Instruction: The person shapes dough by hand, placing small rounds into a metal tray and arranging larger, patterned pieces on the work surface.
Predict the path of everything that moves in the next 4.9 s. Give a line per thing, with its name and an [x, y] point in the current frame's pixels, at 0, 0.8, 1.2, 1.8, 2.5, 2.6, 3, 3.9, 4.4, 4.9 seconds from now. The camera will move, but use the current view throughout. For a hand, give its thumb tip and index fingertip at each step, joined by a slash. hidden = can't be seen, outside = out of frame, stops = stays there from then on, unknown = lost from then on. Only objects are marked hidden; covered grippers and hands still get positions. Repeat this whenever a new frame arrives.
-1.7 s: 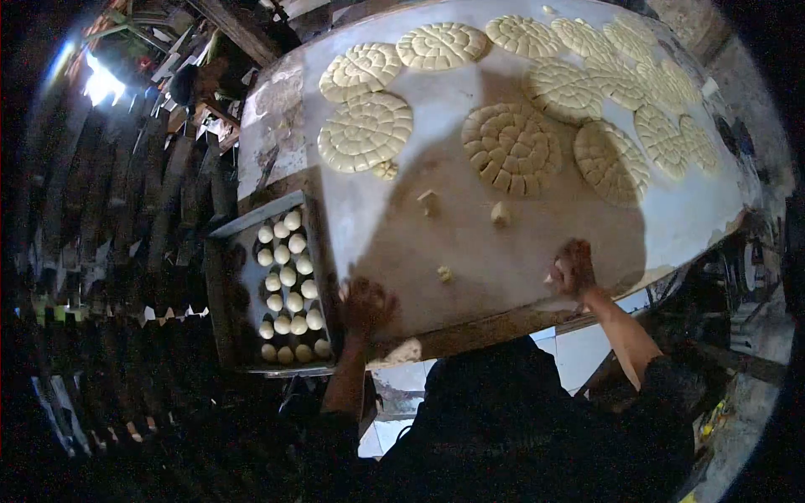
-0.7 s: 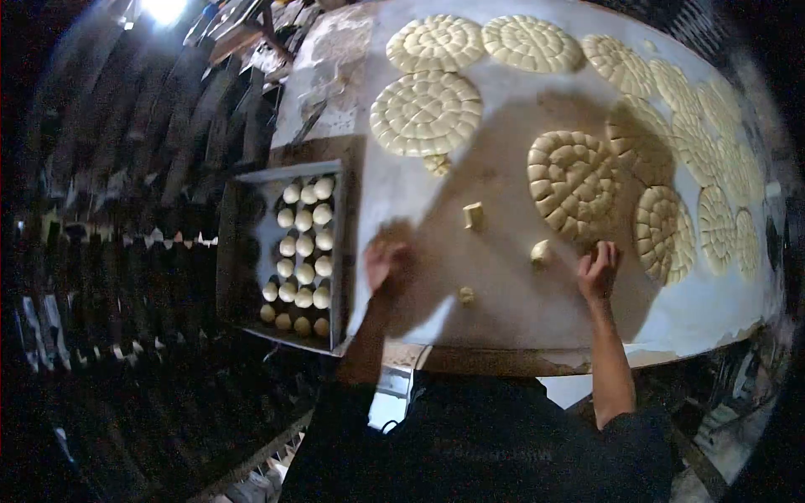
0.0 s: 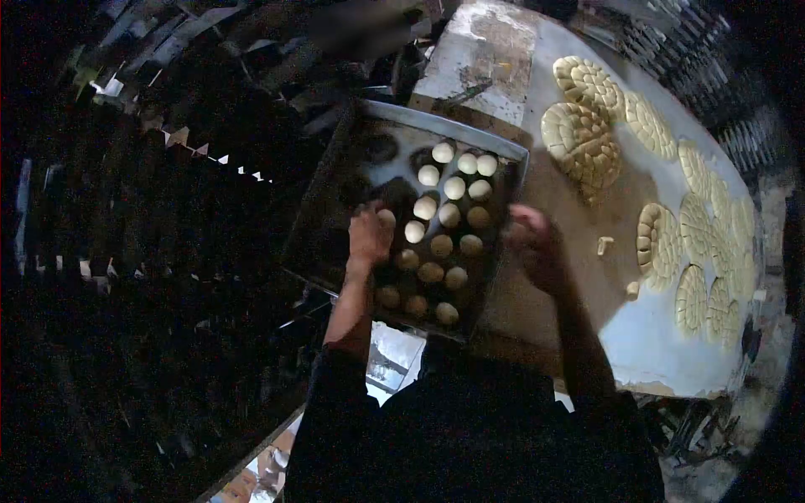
round dough ball: [525, 233] [403, 191] stops
dough portion: [605, 245] [603, 242] [514, 318] [515, 285] [525, 271] [531, 273] [530, 271] [508, 325] [511, 308] [530, 315]
dough portion: [631, 289] [624, 307] [634, 363] [657, 330] [647, 318] [646, 318] [646, 318] [618, 358] [618, 348] [630, 341]
left hand: [395, 220]/[384, 202] [617, 262]/[613, 243] [540, 314]/[539, 297] [549, 287]/[546, 277] [551, 264]/[549, 259] [557, 267]/[556, 262] [555, 265]/[553, 261] [534, 325]/[529, 317] [536, 305]/[534, 290] [545, 322]/[549, 309]
right hand: [514, 239]/[513, 222] [622, 305]/[634, 296] [637, 355]/[640, 351] [661, 322]/[663, 322] [656, 309]/[660, 308] [656, 309]/[659, 309] [656, 311]/[658, 312] [630, 352]/[635, 346] [634, 333]/[634, 334] [631, 329]/[633, 330]

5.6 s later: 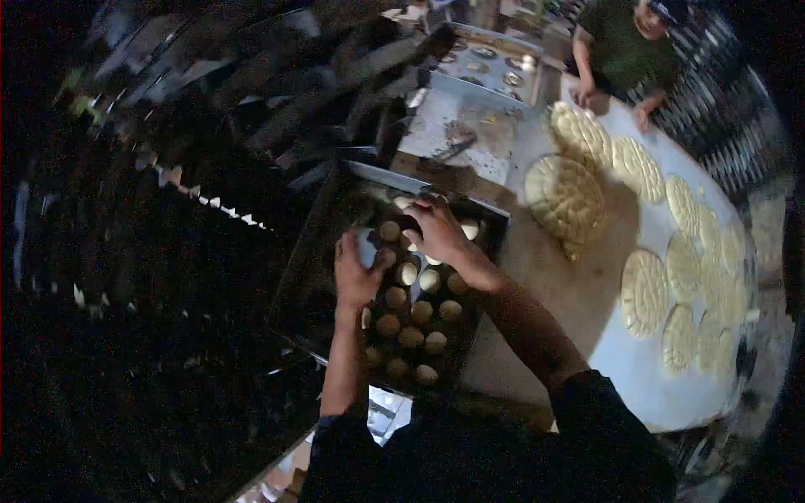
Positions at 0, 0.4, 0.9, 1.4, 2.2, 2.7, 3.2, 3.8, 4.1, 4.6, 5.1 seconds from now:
small dough scrap: [563, 366] [563, 366] [563, 366] [563, 366] [563, 366] [563, 366] [561, 383] hidden hidden hidden hidden
lumpy dough scrap: [572, 250] [569, 247] [597, 322] stops
dough portion: hidden hidden [548, 212] [524, 293] [506, 339] [529, 370] [540, 399] [549, 412] [582, 394] [576, 372] [572, 353]
dough portion: hidden hidden hidden hidden [618, 399] [599, 391] [578, 393] [593, 408] [605, 396] [625, 375] [603, 372]
left hand: [381, 256]/[360, 225] [541, 276]/[538, 254] [557, 208]/[542, 216] [533, 291]/[523, 285] [532, 340]/[525, 330] [545, 360]/[542, 355] [559, 392]/[553, 388] [559, 419]/[565, 408] [594, 399]/[592, 394] [590, 374]/[590, 365] [582, 354]/[581, 348]
right hand: [413, 227]/[415, 209] [572, 255]/[586, 245] [611, 380]/[615, 371] [628, 374]/[627, 374] [625, 384]/[629, 382] [590, 388]/[588, 383] [567, 393]/[563, 384] [588, 396]/[593, 394] [614, 389]/[602, 385] [623, 372]/[623, 370] [599, 373]/[604, 365]

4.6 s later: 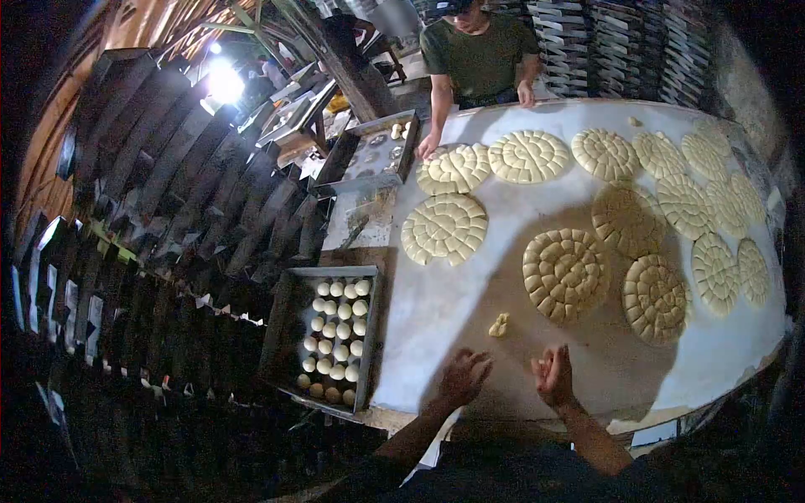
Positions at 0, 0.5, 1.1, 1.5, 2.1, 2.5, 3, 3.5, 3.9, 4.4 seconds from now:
lumpy dough scrap: [499, 326] [499, 326] [499, 326] [490, 330] [525, 363] [489, 323] stops
dough portion: [464, 376] [465, 360] [459, 380] hidden hidden hidden hidden [427, 390] [415, 361] [420, 349]
dough portion: [545, 368] [527, 372] [532, 363] hidden hidden hidden hidden [518, 383] [533, 374] [519, 354]
left hand: [486, 376]/[486, 368] [479, 359]/[477, 353] [475, 372]/[471, 364] [473, 331]/[469, 321] [523, 376]/[520, 372] [493, 368]/[488, 360] [417, 419]/[420, 403] [441, 404]/[447, 390] [439, 366]/[436, 357] [437, 348]/[434, 340]
right hand: [536, 365]/[541, 363] [520, 374]/[527, 364] [520, 354]/[522, 348] [496, 329]/[497, 324] [527, 366]/[531, 361] [521, 378]/[530, 377] [422, 414]/[427, 408] [501, 372]/[511, 369] [517, 378]/[523, 370] [510, 351]/[513, 344]

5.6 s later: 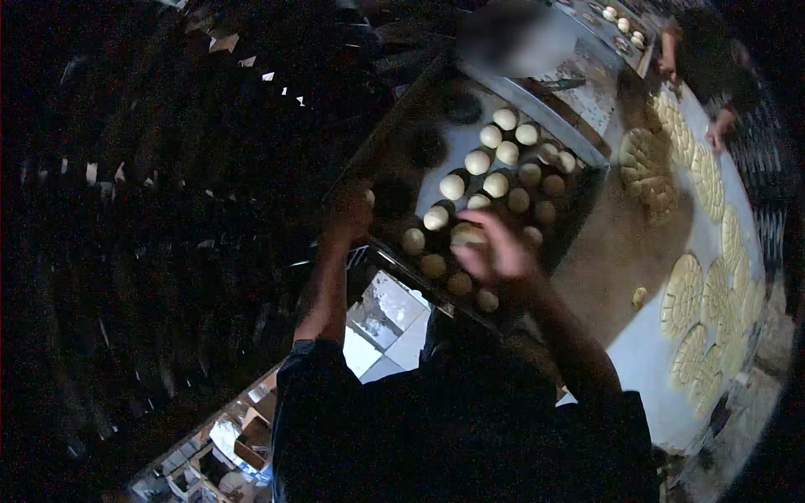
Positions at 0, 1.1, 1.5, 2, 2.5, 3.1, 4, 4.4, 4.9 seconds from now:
lumpy dough scrap: [639, 297] [639, 297] [639, 297] [639, 297] [639, 297] [643, 322] [644, 348] hidden hidden
dough portion: [469, 235] [399, 222] stops
dough portion: hidden [645, 213] [606, 300] [561, 329] [590, 334] [642, 335] [601, 358] [581, 369] [574, 379]
dough portion: hidden hidden hidden [631, 380] [620, 348] hidden hidden [597, 370] [594, 381]
left hand: [374, 196]/[372, 187] [661, 213]/[649, 206] [613, 306]/[611, 296] [572, 340]/[575, 329] [597, 336]/[600, 328] [654, 332]/[653, 321] [645, 338]/[643, 314] [596, 371]/[596, 361] [581, 394]/[590, 381]
right hand: [470, 247]/[469, 224] [652, 364]/[648, 366] [640, 357]/[640, 347] [633, 381]/[630, 374] [622, 340]/[625, 339] [667, 329]/[660, 329] [654, 362]/[650, 356] [586, 369]/[589, 356] [598, 367]/[603, 369]

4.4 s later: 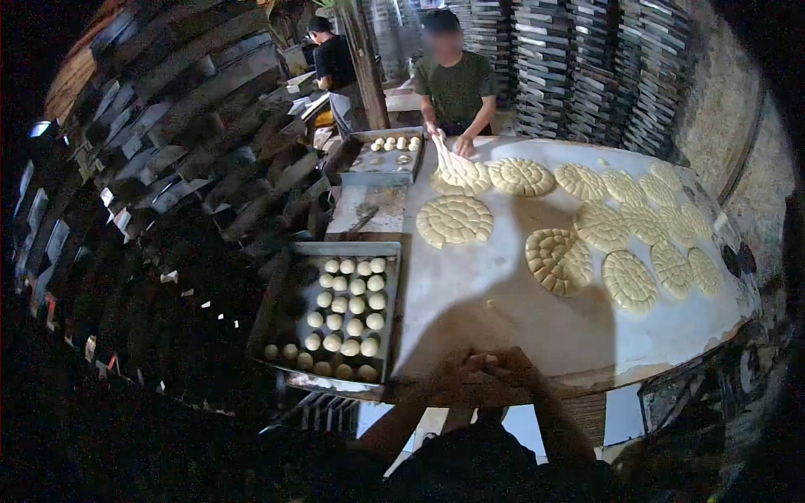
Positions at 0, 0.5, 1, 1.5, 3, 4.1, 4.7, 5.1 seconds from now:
dough portion: [468, 370] [456, 377] [437, 362] [450, 362] [433, 342] [451, 361] [432, 361] [281, 329]
dough portion: [501, 365] [497, 369] [551, 376] [538, 358] [469, 343] [537, 364] [550, 335] [315, 320]
left hand: [477, 360]/[483, 357] [473, 382]/[477, 369] [454, 361]/[454, 354] [471, 357]/[467, 350] [452, 336]/[455, 323] [468, 351]/[464, 351] [433, 360]/[433, 352] [286, 330]/[279, 322]
right hand: [485, 370]/[483, 361] [481, 358]/[492, 356] [543, 373]/[547, 360] [531, 345]/[530, 338] [457, 319]/[461, 323] [534, 354]/[536, 350] [538, 328]/[540, 331] [296, 321]/[292, 304]

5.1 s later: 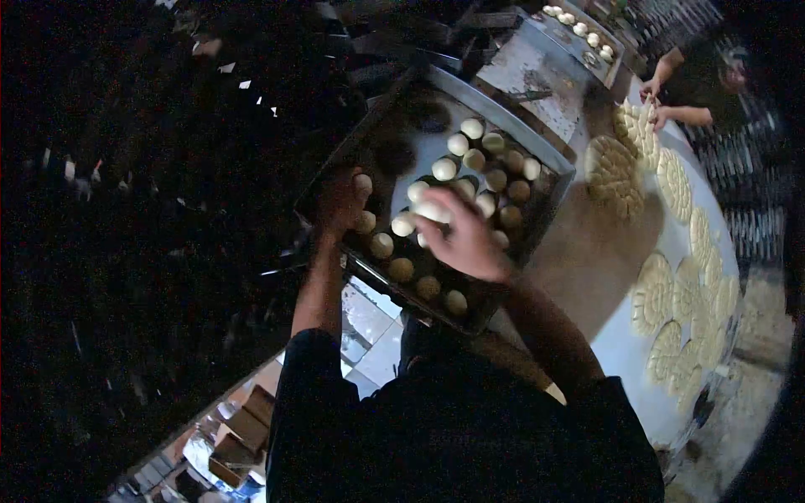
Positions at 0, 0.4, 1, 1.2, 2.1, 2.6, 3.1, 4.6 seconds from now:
dough portion: [433, 211] hidden hidden hidden [389, 203] stops
dough portion: hidden hidden [583, 176] [575, 197] [520, 328] [573, 344] [539, 327] hidden
dough portion: hidden hidden hidden hidden [600, 387] [583, 366] [607, 371] [610, 358]
left hand: [367, 188]/[360, 169] [471, 178]/[463, 143] [596, 183]/[587, 171] [587, 199]/[575, 188] [537, 326]/[536, 315] [587, 332]/[589, 327] [548, 331]/[554, 319] [626, 224]/[614, 212]
right hand: [423, 224]/[429, 193] [575, 264]/[579, 261] [624, 354]/[622, 357] [630, 353]/[627, 355] [606, 379]/[608, 379] [579, 362]/[585, 358] [601, 367]/[606, 360] [611, 353]/[611, 350]

